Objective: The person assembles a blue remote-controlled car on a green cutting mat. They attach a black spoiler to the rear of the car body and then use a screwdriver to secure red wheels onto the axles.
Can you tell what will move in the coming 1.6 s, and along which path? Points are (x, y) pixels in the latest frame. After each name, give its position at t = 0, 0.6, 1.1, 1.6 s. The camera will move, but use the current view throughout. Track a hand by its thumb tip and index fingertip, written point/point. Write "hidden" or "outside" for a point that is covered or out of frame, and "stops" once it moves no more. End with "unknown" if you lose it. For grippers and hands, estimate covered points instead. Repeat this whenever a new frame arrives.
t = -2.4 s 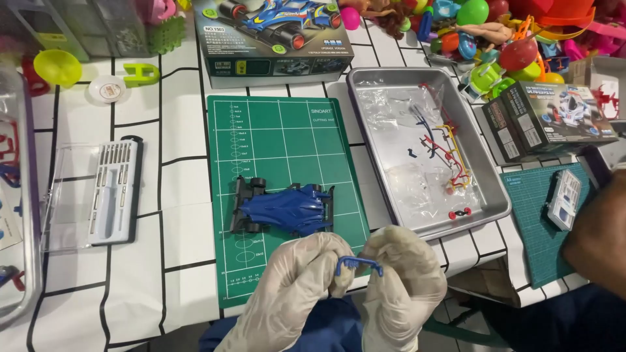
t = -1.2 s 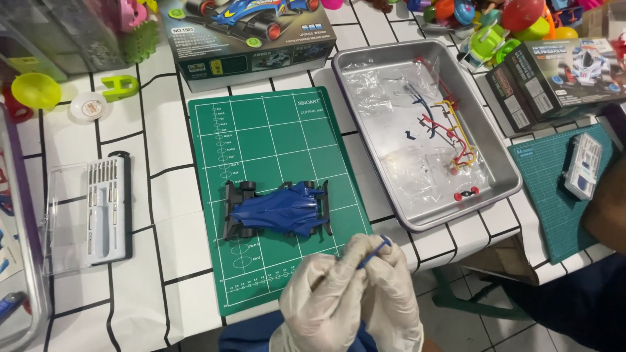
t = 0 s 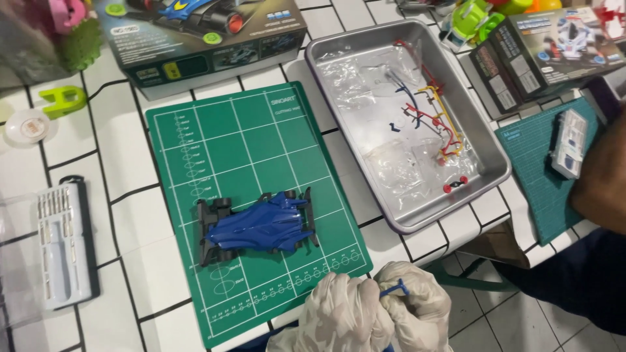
small blue plastic part: (393, 289) (390, 291) (402, 270) hidden
left hand: (367, 303)/(363, 304) (383, 294)/(376, 282) unknown
right hand: (386, 300)/(381, 293) (391, 290)/(393, 296) (396, 271)/(396, 284) (442, 154)/(450, 165)

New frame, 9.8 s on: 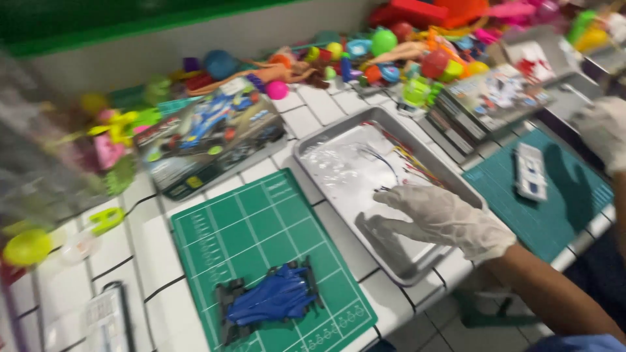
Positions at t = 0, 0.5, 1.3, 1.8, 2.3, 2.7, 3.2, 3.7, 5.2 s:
right hand: (382, 223)/(375, 197) (436, 261)/(430, 240) (429, 244)/(419, 232) (430, 242)/(420, 235) (429, 242)/(419, 236) (426, 241)/(415, 235) (456, 242)/(457, 238) (404, 253)/(395, 226) (288, 315)/(256, 291)

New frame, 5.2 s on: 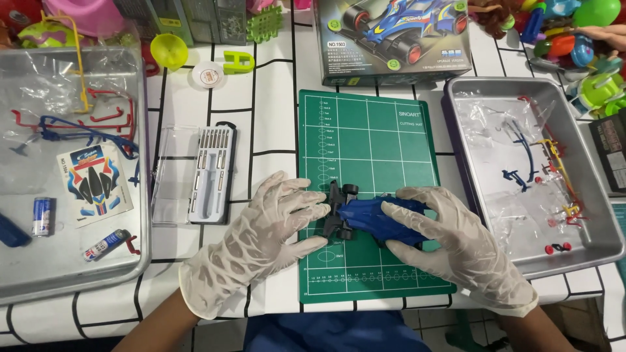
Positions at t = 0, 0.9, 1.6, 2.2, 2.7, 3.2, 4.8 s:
blue toy car with black chassis: (378, 217) (377, 218) (372, 217) (385, 219) (394, 220) (397, 223) (343, 208)
yellow plastic sprue: (560, 174) (560, 174) (560, 174) (560, 174) (560, 174) (560, 174) (511, 130)
left hand: (328, 243)/(330, 210) (329, 242)/(326, 217) (331, 239)/(329, 219) (360, 251)/(347, 216) (390, 250)/(403, 209) (381, 258)/(402, 217) (339, 226)/(372, 179)
right hand: (389, 243)/(388, 205) (379, 242)/(379, 207) (375, 238)/(367, 207) (431, 247)/(438, 196) (416, 258)/(428, 207) (422, 256)/(427, 215) (538, 167)/(532, 164)

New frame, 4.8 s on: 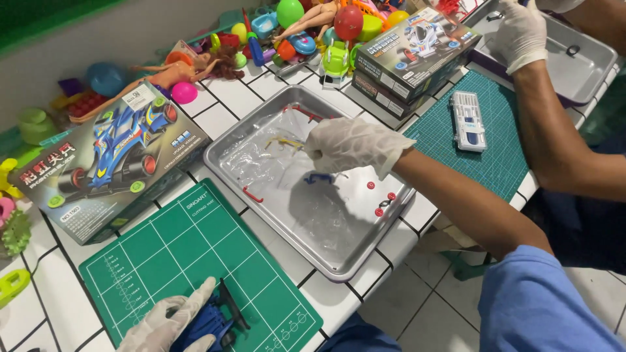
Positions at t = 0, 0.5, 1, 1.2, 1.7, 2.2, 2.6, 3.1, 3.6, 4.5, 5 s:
blue toy car with black chassis: (199, 325) (194, 327) (188, 329) (192, 315) (215, 324) (225, 337) (213, 346) outside outside outside outside
small black plastic clip: (384, 203) (384, 203) (347, 232) (326, 248) (247, 309) (250, 324) (253, 336) hidden hidden hidden hidden
right hand: (318, 165)/(317, 162) (358, 158)/(353, 157) (382, 195)/(377, 190) (370, 185)/(364, 187) (248, 332)/(244, 329) (229, 345)/(226, 348) (251, 349)/(251, 349) (246, 349)/(232, 351) outside (244, 346)/(238, 350) outside/(206, 345)

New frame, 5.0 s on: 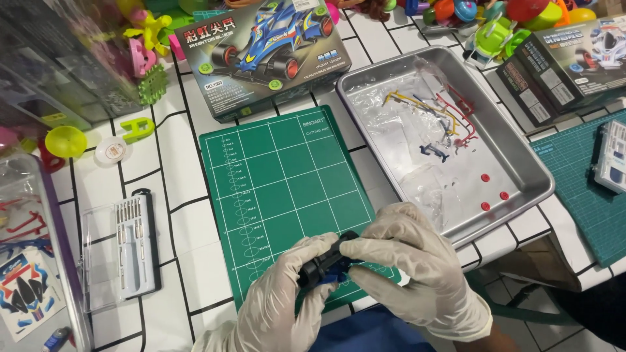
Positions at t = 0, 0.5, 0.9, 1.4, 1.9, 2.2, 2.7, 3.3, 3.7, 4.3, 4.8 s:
blue toy car with black chassis: (326, 266) (324, 270) (323, 258) (322, 255) (320, 271) (321, 279) (301, 221) (285, 202) (295, 217) (303, 230) (302, 243)
left hand: (326, 281)/(324, 239) (321, 287)/(322, 243) (324, 275)/(320, 234) (327, 270)/(319, 230) (321, 285)/(316, 248) (319, 289)/(312, 254) (306, 228)/(290, 207) (292, 184)/(279, 169) (297, 207)/(285, 180) (298, 217)/(301, 193) (289, 209)/(291, 219)
right hand: (346, 265)/(351, 242) (338, 279)/(338, 252) (336, 269)/(337, 245) (330, 258)/(337, 245) (334, 292)/(340, 252) (328, 293)/(330, 272) (342, 234)/(334, 170) (309, 241)/(310, 207) (310, 248)/(306, 214) (305, 270)/(295, 224) (303, 278)/(292, 237)

